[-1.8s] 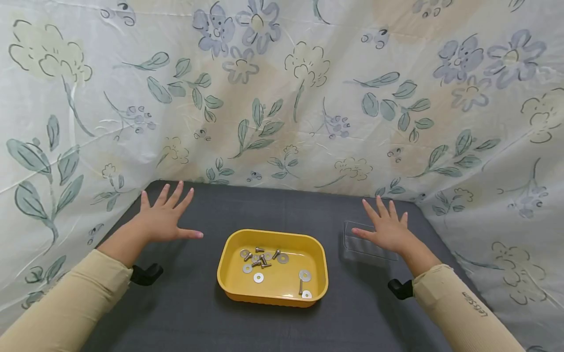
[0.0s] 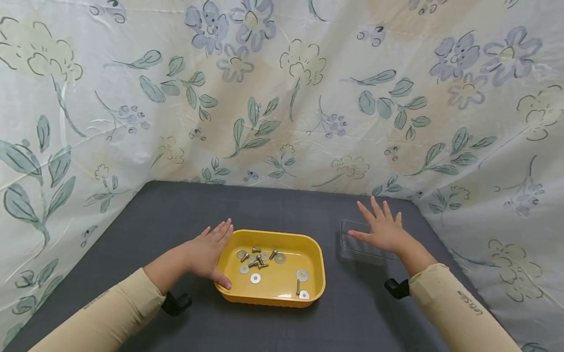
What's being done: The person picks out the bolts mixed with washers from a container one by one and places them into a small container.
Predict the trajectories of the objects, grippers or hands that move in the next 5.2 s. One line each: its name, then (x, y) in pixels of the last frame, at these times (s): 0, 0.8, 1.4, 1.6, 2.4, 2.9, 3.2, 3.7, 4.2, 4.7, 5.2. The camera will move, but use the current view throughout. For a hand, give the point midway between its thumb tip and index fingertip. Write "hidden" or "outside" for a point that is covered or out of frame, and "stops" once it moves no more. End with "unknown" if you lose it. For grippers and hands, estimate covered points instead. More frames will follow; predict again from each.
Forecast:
long thin metal bolt: (298, 287) (298, 287) (298, 287) (298, 287) (298, 287) (298, 287) (298, 287) (298, 290) (287, 286) (266, 276) (264, 272)

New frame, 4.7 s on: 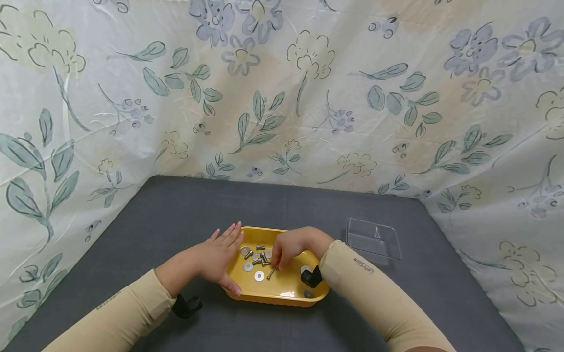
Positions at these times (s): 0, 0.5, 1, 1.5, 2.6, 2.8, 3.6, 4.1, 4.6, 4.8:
long thin metal bolt: (271, 275) (268, 271) (270, 272) (274, 266) (280, 260) (279, 261) (276, 259) (281, 251) (294, 233) (301, 227)
right hand: (278, 270) (275, 264) (275, 271) (286, 264) (282, 262) (280, 265) (278, 263) (282, 252) (296, 236) (303, 231)

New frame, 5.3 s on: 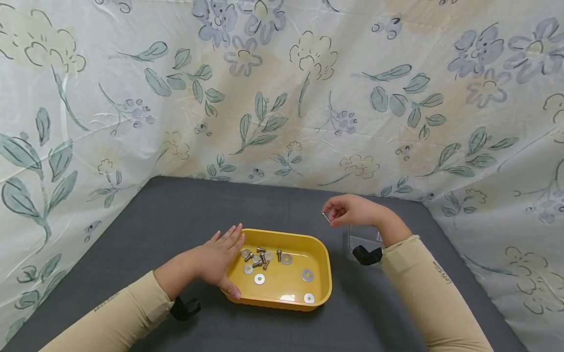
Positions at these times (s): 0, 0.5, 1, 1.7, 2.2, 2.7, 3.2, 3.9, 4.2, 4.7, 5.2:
long thin metal bolt: (326, 218) (347, 217) (359, 218) (368, 226) (368, 228) (356, 250) (356, 250) hidden hidden hidden hidden
right hand: (328, 221) (350, 219) (362, 221) (372, 227) (372, 229) (371, 230) (358, 225) (334, 220) (319, 221) (297, 231) (287, 243)

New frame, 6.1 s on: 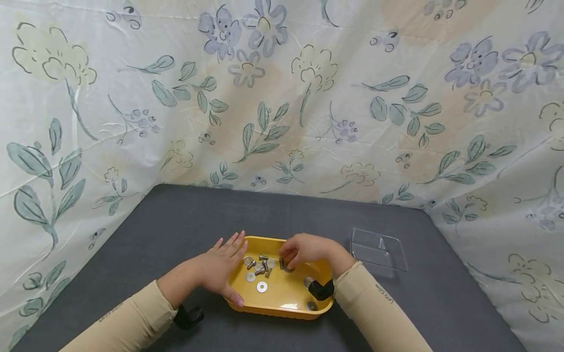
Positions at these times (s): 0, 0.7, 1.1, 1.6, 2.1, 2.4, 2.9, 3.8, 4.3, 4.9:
short thick metal bolt: (282, 264) (276, 265) (277, 263) (276, 265) (276, 269) (277, 270) (278, 270) (277, 259) (283, 249) (303, 235)
right hand: (284, 263) (279, 267) (280, 268) (277, 268) (279, 269) (278, 272) (279, 274) (278, 263) (285, 253) (306, 239)

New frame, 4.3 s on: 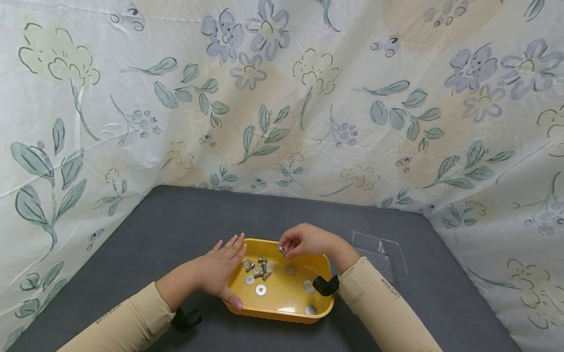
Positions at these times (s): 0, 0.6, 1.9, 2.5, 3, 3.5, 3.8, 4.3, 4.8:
short thick metal bolt: (283, 251) (303, 238) (363, 238) (372, 242) (373, 243) (356, 261) stops
right hand: (285, 255) (305, 242) (367, 239) (376, 244) (377, 246) (376, 244) (375, 242) (366, 234) (347, 227)

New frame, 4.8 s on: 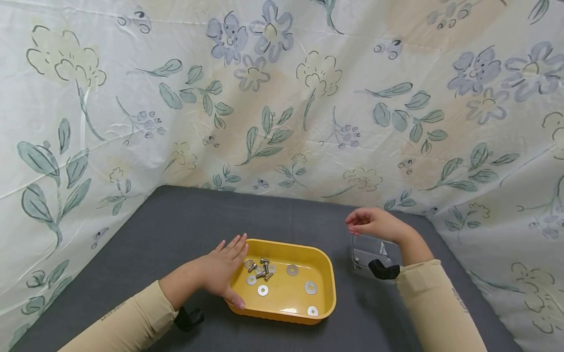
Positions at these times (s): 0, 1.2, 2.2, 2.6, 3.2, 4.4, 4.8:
right hand: (350, 229) (295, 239) (276, 265) (275, 274) (277, 280) (269, 281) (269, 282)

